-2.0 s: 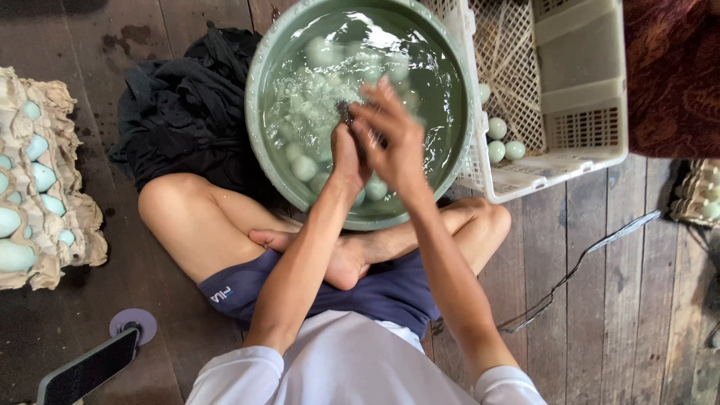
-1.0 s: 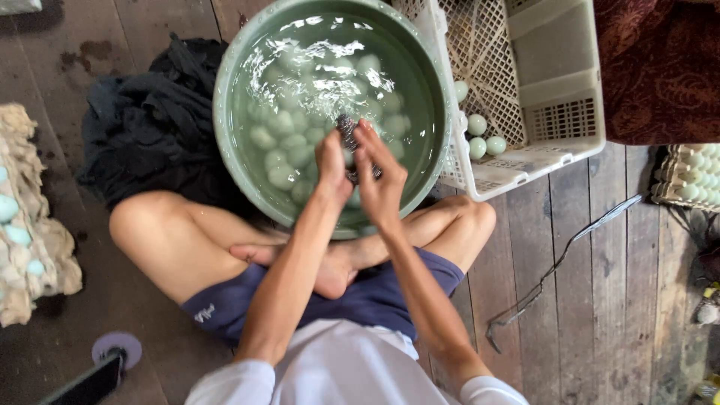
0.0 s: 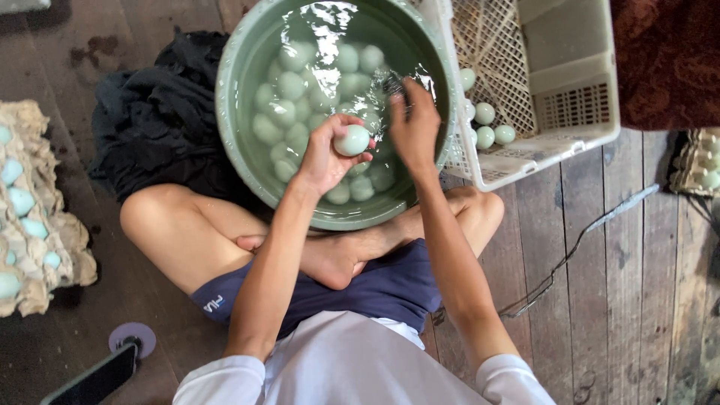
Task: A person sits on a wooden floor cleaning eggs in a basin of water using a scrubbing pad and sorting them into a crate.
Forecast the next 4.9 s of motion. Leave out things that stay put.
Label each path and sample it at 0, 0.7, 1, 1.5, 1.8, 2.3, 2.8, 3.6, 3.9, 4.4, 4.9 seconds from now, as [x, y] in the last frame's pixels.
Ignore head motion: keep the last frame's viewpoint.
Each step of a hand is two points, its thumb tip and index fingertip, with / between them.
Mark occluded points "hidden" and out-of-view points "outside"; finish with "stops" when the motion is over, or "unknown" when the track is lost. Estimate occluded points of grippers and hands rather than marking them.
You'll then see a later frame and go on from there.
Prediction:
pale green egg: [352, 139] [353, 136] [353, 134] [357, 133] [355, 133] [347, 127] [349, 128] [353, 131] [361, 129] [351, 126] [349, 122]
steel wool scrubbing pad: [396, 90] [353, 121] [353, 117] [360, 116] [358, 114] [396, 99] [341, 118] [355, 112] [363, 102] [395, 83] [370, 115]
left hand: [348, 125]/[360, 122] [347, 117]/[366, 116] [341, 122]/[350, 126] [345, 112]/[352, 126] [343, 120]/[350, 130] [327, 97]/[357, 109] [344, 103]/[370, 102] [348, 108]/[361, 112] [352, 110]/[364, 113] [339, 101]/[356, 95] [335, 92]/[344, 101]
right hand: [398, 95]/[403, 81] [356, 127]/[350, 108] [359, 121]/[354, 108] [367, 115]/[361, 101] [366, 114]/[358, 103] [403, 94]/[400, 82] [371, 105]/[370, 88] [368, 109]/[359, 97] [377, 85]/[364, 77] [406, 73]/[397, 59] [372, 122]/[374, 106]

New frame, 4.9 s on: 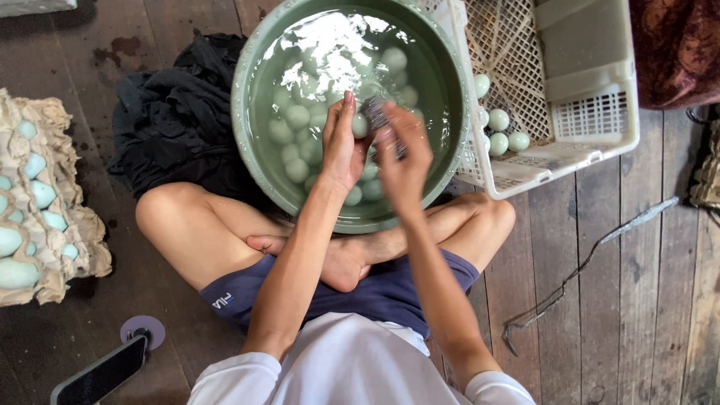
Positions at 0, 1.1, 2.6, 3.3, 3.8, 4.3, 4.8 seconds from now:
pale green egg: [359, 125] hidden [350, 120] [362, 129] [369, 143] [358, 139] [360, 135]
steel wool scrubbing pad: [380, 119] [357, 120] [390, 130] [363, 113] [372, 122] [366, 119] [365, 114]
left hand: [346, 95]/[355, 104] [347, 98]/[359, 105] [340, 96]/[353, 96] [356, 110]/[365, 110] [366, 126]/[369, 119] [353, 124]/[360, 128] [352, 104]/[367, 114]
right hand: [381, 126]/[384, 110] [360, 138]/[358, 123] [397, 101]/[382, 103] [375, 110]/[369, 96] [383, 115]/[377, 106] [372, 115]/[364, 105] [375, 114]/[367, 104]

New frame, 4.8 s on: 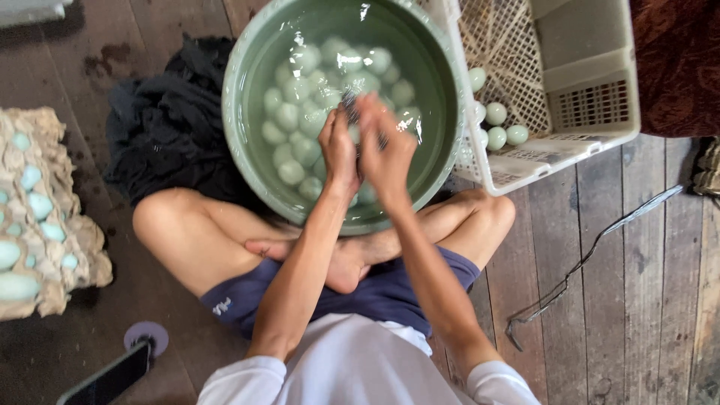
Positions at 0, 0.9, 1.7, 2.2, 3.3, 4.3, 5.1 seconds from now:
pale green egg: [353, 135] [341, 122] [356, 124] hidden hidden hidden hidden
steel wool scrubbing pad: [357, 114] [402, 104] [418, 109] [359, 133] [351, 136] [360, 130] [356, 124]
left hand: [344, 103]/[360, 114] [320, 93]/[344, 103] [341, 100]/[366, 105] [354, 115]/[370, 121] [338, 118]/[349, 118] [354, 96]/[370, 103] [352, 109]/[367, 110]
right hand: [367, 114]/[358, 104] [410, 96]/[407, 81] [408, 107]/[417, 86] [360, 150]/[358, 130] [348, 148]/[343, 137] [366, 128]/[365, 108] [363, 143]/[359, 131]

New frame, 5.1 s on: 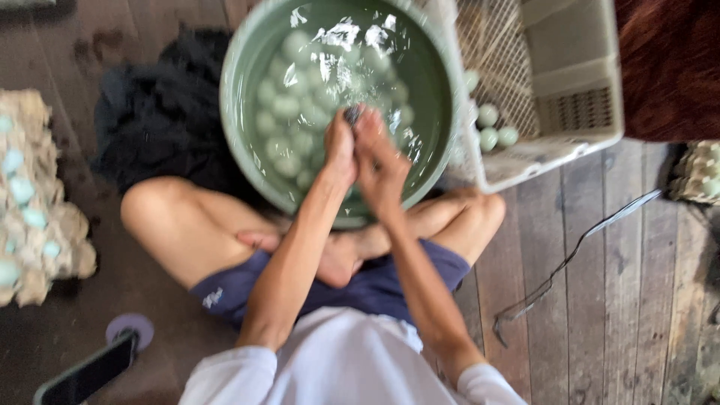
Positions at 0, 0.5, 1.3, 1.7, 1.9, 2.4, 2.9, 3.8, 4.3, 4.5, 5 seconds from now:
pale green egg: hidden [355, 135] [356, 134] [356, 133] [357, 129] [354, 128] [346, 123] [355, 115] [353, 120] [353, 122] [352, 126]
steel wool scrubbing pad: [354, 118] [363, 119] [343, 126] [359, 113] [360, 111] [356, 109] [411, 99] [413, 117] [355, 117] [351, 121] [357, 110]
left hand: [348, 107]/[363, 109] [347, 108]/[359, 108] [345, 103]/[353, 102] [351, 108]/[358, 109] [344, 109]/[354, 110] [346, 103]/[355, 99] [334, 100]/[349, 105] [330, 86]/[369, 104] [349, 105]/[373, 106] [340, 104]/[363, 102] [340, 105]/[357, 112]
right hand: [360, 138]/[357, 125] [368, 121]/[365, 105] [344, 140]/[340, 121] [365, 117]/[359, 102] [367, 109]/[361, 96] [366, 118]/[360, 104] [403, 96]/[415, 80] [414, 112]/[420, 90] [354, 122]/[354, 101] [353, 133]/[351, 113] [363, 111]/[359, 97]

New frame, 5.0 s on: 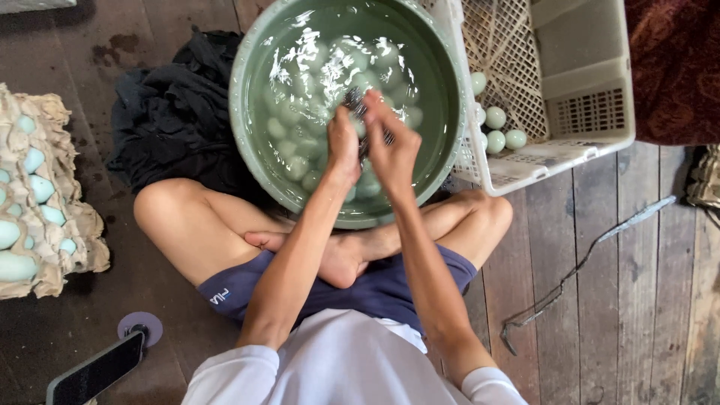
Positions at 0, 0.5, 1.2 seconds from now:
steel wool scrubbing pad: [362, 111] [403, 104] [352, 117]
left hand: [346, 107]/[363, 113] [346, 98]/[374, 103] [353, 100]/[368, 104]
right hand: [368, 113]/[364, 98] [410, 99]/[407, 84] [366, 136]/[360, 126]

